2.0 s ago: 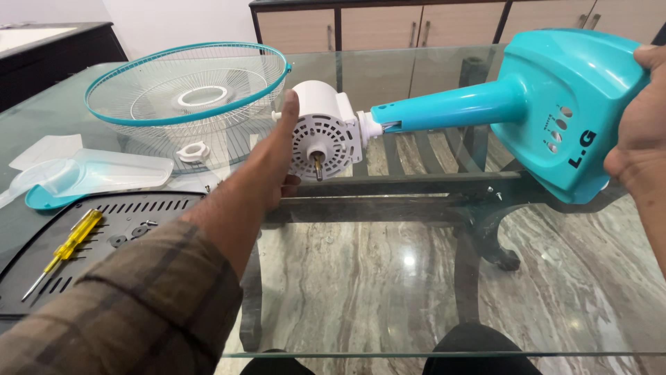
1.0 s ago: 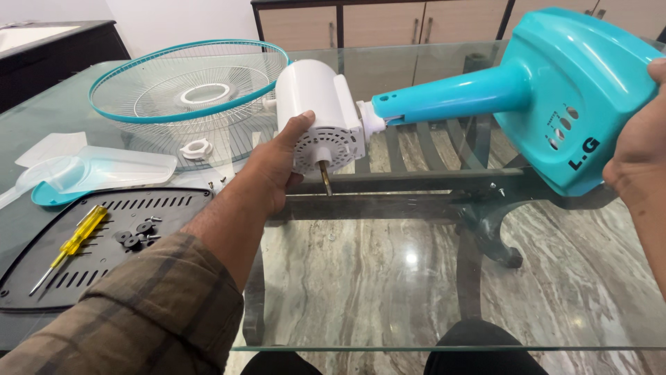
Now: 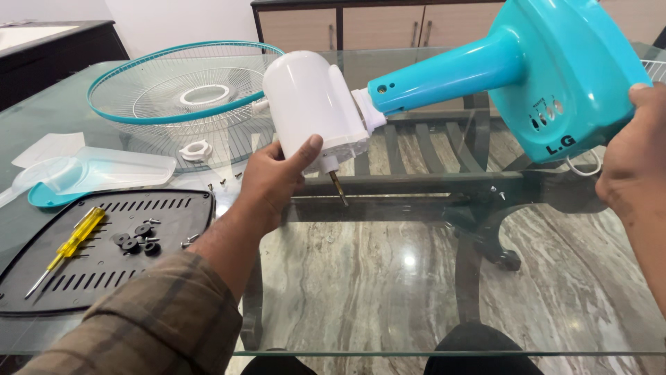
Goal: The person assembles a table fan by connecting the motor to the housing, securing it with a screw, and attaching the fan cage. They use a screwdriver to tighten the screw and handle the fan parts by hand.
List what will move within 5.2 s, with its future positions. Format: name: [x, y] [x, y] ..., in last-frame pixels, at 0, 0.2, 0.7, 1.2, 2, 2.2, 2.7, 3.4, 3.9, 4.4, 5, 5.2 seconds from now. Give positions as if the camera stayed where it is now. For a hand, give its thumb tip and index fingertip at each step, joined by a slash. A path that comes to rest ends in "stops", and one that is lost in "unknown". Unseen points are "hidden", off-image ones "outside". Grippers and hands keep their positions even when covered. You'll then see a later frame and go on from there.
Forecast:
teal fan body with white motor: [463, 71] [468, 73] [469, 96] [471, 99] [471, 92] stops
white wing screw: hidden hidden hidden hidden hidden hidden hidden [532, 180] [533, 181] [532, 181] [651, 160] [608, 159]
left hand: [318, 141]/[313, 151] [330, 154]/[317, 151] [343, 168]/[320, 143] [359, 180]/[288, 123] [500, 221]/[489, 170] [517, 228]/[501, 182] [435, 225]/[403, 183] [285, 177]/[243, 173] [280, 168]/[230, 157] [297, 178]/[270, 154] [339, 199]/[331, 165] [343, 198]/[325, 154]
right hand: [645, 89]/[619, 82] [653, 75]/[624, 68] [646, 55]/[636, 52] [620, 101]/[615, 128] [540, 138]/[524, 167] [533, 144]/[525, 173] [510, 158]/[513, 179] [500, 176]/[513, 184] [498, 179]/[514, 186] [499, 178]/[515, 183] [632, 133]/[618, 131] [589, 143]/[596, 145]

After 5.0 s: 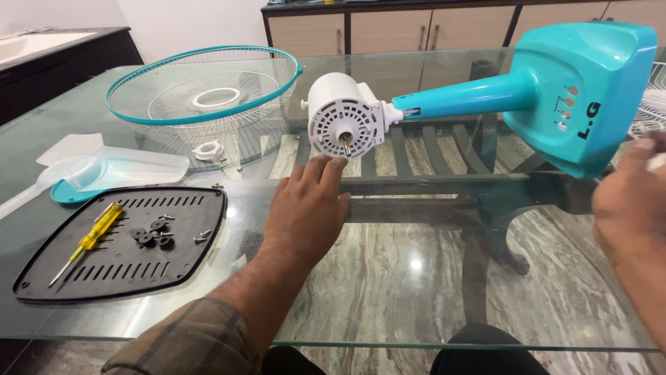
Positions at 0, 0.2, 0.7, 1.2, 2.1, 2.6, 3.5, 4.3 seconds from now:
teal fan body with white motor: [479, 95] [476, 95] [450, 101] [438, 118] [445, 113] [440, 129] [379, 119] [378, 119]
white power cord with plug: [637, 155] [637, 155] [637, 155] [637, 155] [647, 141] [629, 146] [651, 154] [637, 168]
white wing screw: [656, 162] [613, 161] [556, 180] [569, 169] [593, 149] [572, 156] [561, 164] [467, 196]
left hand: [345, 198]/[338, 164] [349, 196]/[332, 154] [351, 193]/[313, 141] [385, 210]/[355, 157] [482, 212]/[451, 122] [397, 202]/[405, 125] [305, 158]/[287, 152] [319, 165]/[287, 132]
right hand: [637, 136]/[623, 134] [593, 145]/[601, 148] [527, 168]/[526, 172] [497, 184]/[488, 209] [550, 147]/[567, 153] [544, 165]/[547, 152] [542, 171]/[545, 163] [448, 198]/[441, 193]

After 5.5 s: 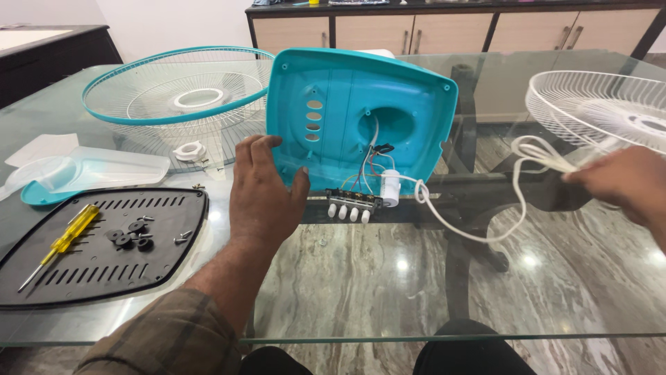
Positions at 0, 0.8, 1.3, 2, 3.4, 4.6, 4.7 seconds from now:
teal fan body with white motor: [359, 120] [359, 120] [359, 120] [359, 120] [359, 120] [367, 124] [374, 122]
white wire fan cage: [612, 115] [612, 115] [592, 131] [649, 127] [604, 117] stops
white power cord with plug: [552, 160] [473, 187] [504, 192] [504, 192] [425, 197] [254, 165] [256, 161]
left hand: [303, 173]/[275, 139] [304, 168]/[276, 133] [474, 239]/[470, 188] [468, 249]/[451, 210] [351, 190]/[386, 158] [274, 159]/[268, 156] [278, 157]/[275, 154]
right hand: [559, 180]/[566, 183] [489, 194]/[494, 180] [534, 190]/[560, 179] [623, 172]/[628, 180] [443, 188]/[438, 188] [432, 133]/[433, 132] [438, 140]/[441, 135]

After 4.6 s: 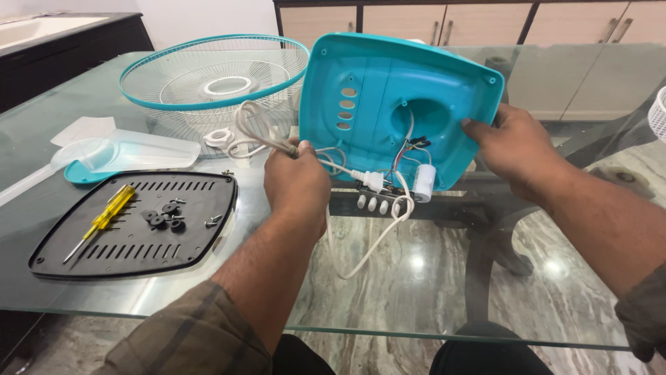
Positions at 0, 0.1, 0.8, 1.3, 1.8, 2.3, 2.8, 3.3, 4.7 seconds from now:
teal fan body with white motor: [399, 111] [406, 110] [445, 101] [441, 105] [430, 105] [428, 106] [432, 107] [421, 110] [422, 109]
white power cord with plug: [286, 148] [288, 144] [330, 111] [292, 125] stops
white wing screw: hidden hidden [499, 157] [436, 181] hidden hidden hidden hidden hidden
left hand: [304, 144]/[298, 141] [309, 141]/[305, 140] [346, 112]/[333, 120] [380, 102]/[361, 91] [380, 161]/[369, 151] [377, 157]/[362, 150] [372, 159]/[360, 151] [343, 12]/[339, 53] [369, 125]/[361, 112]
right hand: [466, 123]/[467, 122] [472, 130]/[474, 126] [452, 157]/[470, 135] [417, 184]/[410, 130] [558, 125]/[630, 92] [553, 126]/[622, 96] [543, 139]/[635, 118] [541, 147]/[638, 128] [558, 152]/[646, 145]

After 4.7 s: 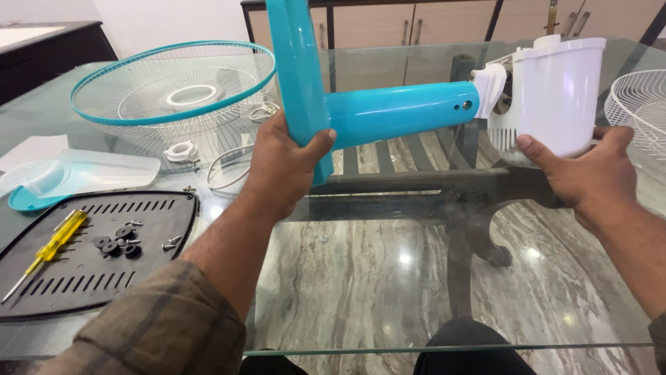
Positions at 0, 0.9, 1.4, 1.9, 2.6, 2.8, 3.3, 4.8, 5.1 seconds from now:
white wing screw: hidden hidden hidden hidden [500, 160] [474, 157] [471, 145] [448, 115] [455, 120]
left hand: [332, 132]/[324, 119] [319, 151]/[294, 144] [320, 152]/[300, 153] [312, 168]/[299, 154] [309, 158]/[299, 148] [305, 147]/[304, 152] [305, 149]/[309, 153] [308, 151]/[310, 159] [307, 151]/[310, 160]
right hand: [522, 146]/[602, 135] [507, 160]/[579, 143] [527, 146]/[591, 142] [516, 164]/[562, 139] [505, 152]/[497, 146] [476, 161]/[471, 155] [474, 143]/[473, 138] [456, 107]/[439, 123] [443, 124]/[464, 122]

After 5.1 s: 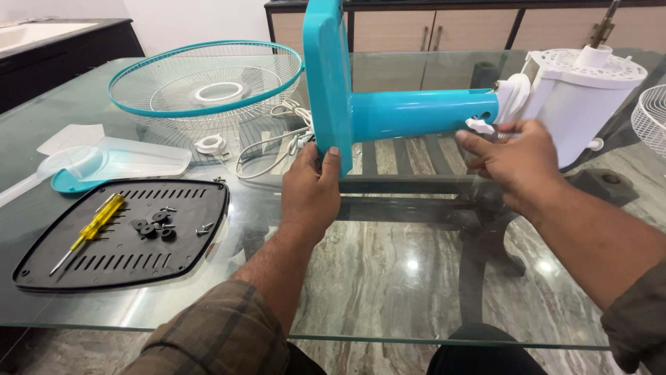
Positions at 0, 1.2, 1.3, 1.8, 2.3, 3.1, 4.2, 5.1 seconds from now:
right hand: [467, 129]/[488, 128] [481, 117]/[463, 125] [476, 120]/[467, 134] [472, 138]/[493, 118] [503, 124]/[481, 136] [486, 118]/[469, 126] [471, 129]/[506, 119] [499, 112]/[492, 131]

